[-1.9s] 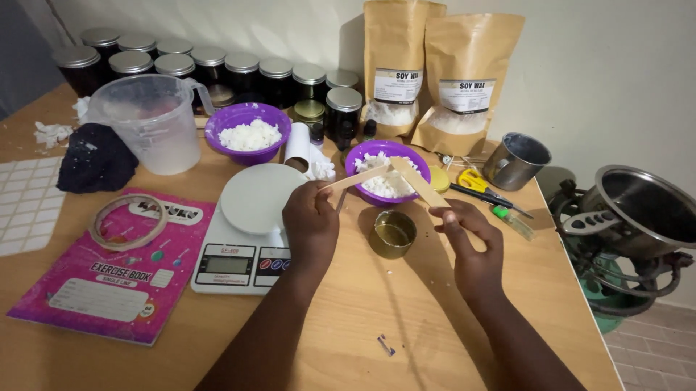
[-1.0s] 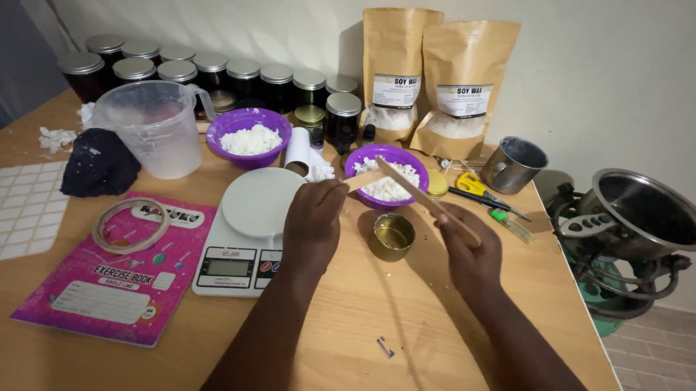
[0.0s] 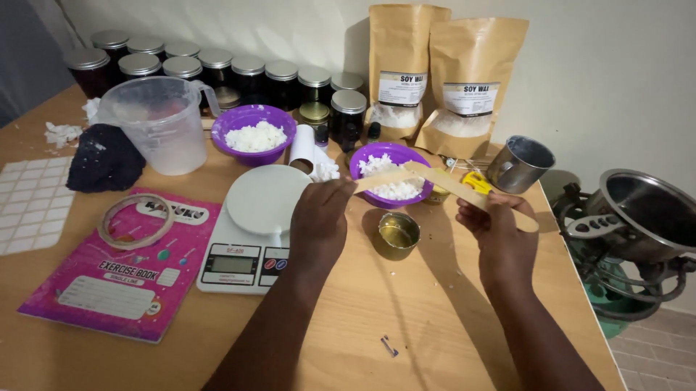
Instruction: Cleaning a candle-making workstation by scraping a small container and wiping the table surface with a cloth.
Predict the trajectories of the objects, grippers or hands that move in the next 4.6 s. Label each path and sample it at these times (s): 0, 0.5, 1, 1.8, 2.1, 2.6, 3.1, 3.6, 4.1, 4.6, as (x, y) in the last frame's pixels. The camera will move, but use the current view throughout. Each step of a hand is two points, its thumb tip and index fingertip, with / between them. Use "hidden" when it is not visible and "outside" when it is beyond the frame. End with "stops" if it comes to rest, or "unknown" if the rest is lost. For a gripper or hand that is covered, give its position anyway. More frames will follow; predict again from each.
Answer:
wooden craft stick: (471, 195) (483, 198) (447, 186) (414, 171) stops
round gold tin lid: hidden hidden hidden hidden hidden hidden hidden hidden (384, 202) (395, 234)
left hand: (337, 200)/(356, 185) (344, 192)/(351, 173) (351, 204)/(358, 173) (310, 181)/(308, 186) (313, 221)/(306, 207) (332, 167)/(327, 146) (359, 161)/(371, 146) (348, 183)/(352, 158) (399, 236)/(379, 171) (394, 263)/(386, 202)
right hand: (492, 201)/(489, 196) (502, 205)/(502, 197) (465, 210)/(460, 191) (457, 212)/(477, 195) (393, 255)/(417, 218) (401, 251)/(412, 222) (420, 240)/(422, 219) (428, 239)/(429, 219) (394, 268)/(422, 218) (427, 259)/(407, 220)

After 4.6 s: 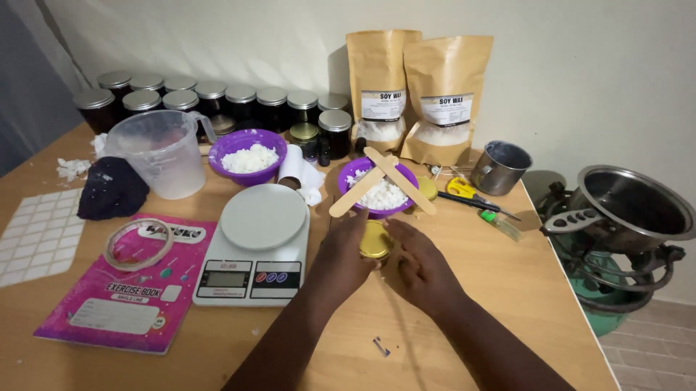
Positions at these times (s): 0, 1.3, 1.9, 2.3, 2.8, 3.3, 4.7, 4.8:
small gold tin: (375, 248) (470, 174) (443, 177) stops
round gold tin lid: (374, 237) (483, 169) (443, 168) stops
left hand: (377, 265)/(366, 208) (376, 239)/(376, 225) (355, 228)/(348, 200) (362, 233)/(356, 200) (370, 230)/(356, 196) (359, 220)/(369, 236) (120, 181)/(110, 185) (105, 179)/(100, 178)
right hand: (407, 259)/(387, 224) (460, 188)/(494, 168) (449, 189)/(456, 174) (446, 194)/(451, 177) (428, 187)/(438, 181) (332, 191)/(327, 185) (127, 181)/(132, 184) (114, 184)/(123, 184)

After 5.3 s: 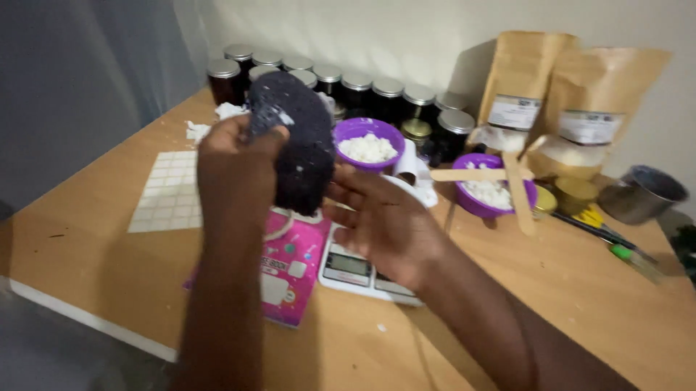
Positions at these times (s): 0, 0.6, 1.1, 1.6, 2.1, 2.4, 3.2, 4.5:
dark navy cloth: (294, 139) (602, 271) (594, 289) (582, 276) (604, 288) (614, 295) outside (635, 292)
left hand: (291, 135)/(279, 124) (576, 237)/(560, 239) (584, 279)/(591, 280) (544, 256)/(554, 250) (572, 270)/(551, 247) (620, 296)/(605, 269) (489, 247)/(487, 231) (453, 267)/(446, 240)
right hand: (346, 167)/(333, 178) (610, 271)/(593, 259) (585, 313)/(588, 289) (662, 299)/(612, 277) (623, 295)/(610, 278) (630, 299)/(603, 284) (684, 336)/(654, 308) (629, 289)/(625, 265)

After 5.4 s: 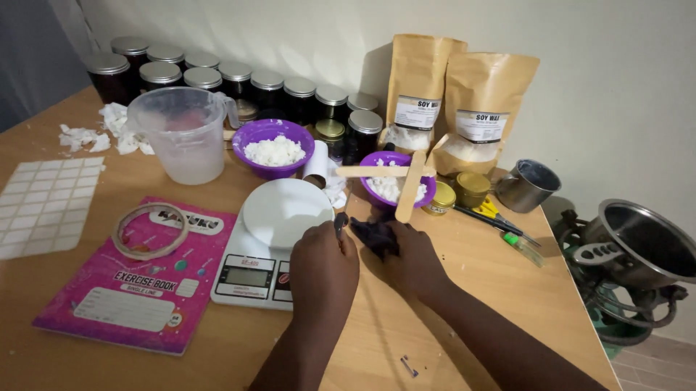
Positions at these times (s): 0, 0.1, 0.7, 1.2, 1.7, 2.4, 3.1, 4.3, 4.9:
dark navy cloth: (375, 235) (370, 234) (463, 316) (493, 336) (414, 274) (533, 368) (441, 294) (397, 268) (551, 389)
black probe thermometer: (339, 227) (340, 228) (354, 241) (355, 243) (353, 244) (359, 247) hidden hidden hidden
left hand: (341, 232)/(338, 246) (340, 234)/(337, 243) (356, 251)/(348, 255) (356, 260)/(354, 251) (355, 256)/(350, 247) (369, 255)/(357, 263) (358, 233)/(351, 254) stops
right hand: (370, 249)/(385, 245) (377, 252)/(370, 232) (467, 293)/(464, 314) (491, 348)/(495, 322) (424, 280)/(413, 254) outside/(536, 364) (455, 290)/(443, 275) (403, 289)/(387, 258) outside/(539, 381)

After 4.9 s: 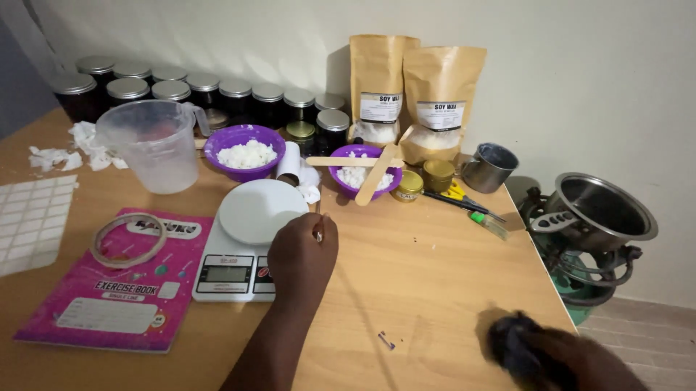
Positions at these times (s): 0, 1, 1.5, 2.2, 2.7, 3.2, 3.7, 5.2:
dark navy cloth: (520, 348) (424, 252) (433, 258) (418, 234) (450, 261) (432, 263) (399, 228) (439, 248)
left hand: (324, 218)/(321, 240) (303, 209)/(371, 186) (434, 265)/(416, 214) (422, 235)/(416, 218) (442, 270)/(448, 249) (441, 258)/(449, 244) (381, 213)/(402, 219) (438, 257)/(443, 243)
right hand: (521, 373)/(509, 342) (438, 239)/(426, 223) (428, 255)/(427, 260) (427, 265)/(430, 222) (456, 267)/(470, 208) (460, 245)/(484, 202) (437, 269)/(410, 293) (450, 254)/(468, 223)

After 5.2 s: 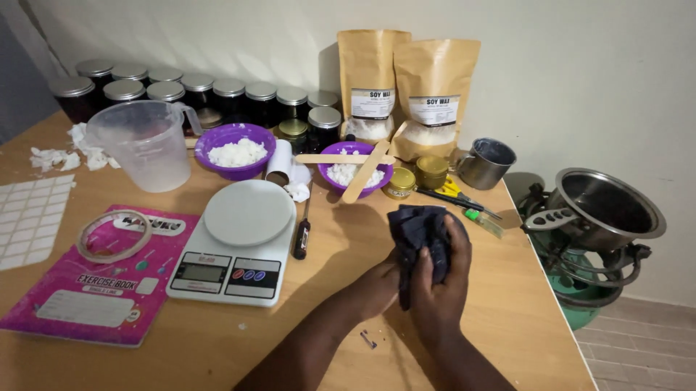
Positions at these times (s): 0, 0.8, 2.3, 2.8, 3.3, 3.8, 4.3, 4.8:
dark navy cloth: (420, 245) (461, 239) (443, 251) (452, 238) (413, 304) (464, 346) (341, 374) (430, 264)
left hand: (418, 255)/(428, 241) (324, 202)/(388, 195) (302, 201)/(338, 211) (295, 199)/(335, 206) (290, 202)/(332, 208) (281, 203)/(329, 206) (257, 197)/(301, 199) (417, 247)/(416, 241)
right hand: (430, 252)/(449, 220) (463, 228)/(482, 209) (435, 232)/(437, 248) (435, 244)/(455, 230) (447, 322)/(407, 295) (451, 357)/(466, 329) outside/(322, 390) (441, 247)/(414, 257)

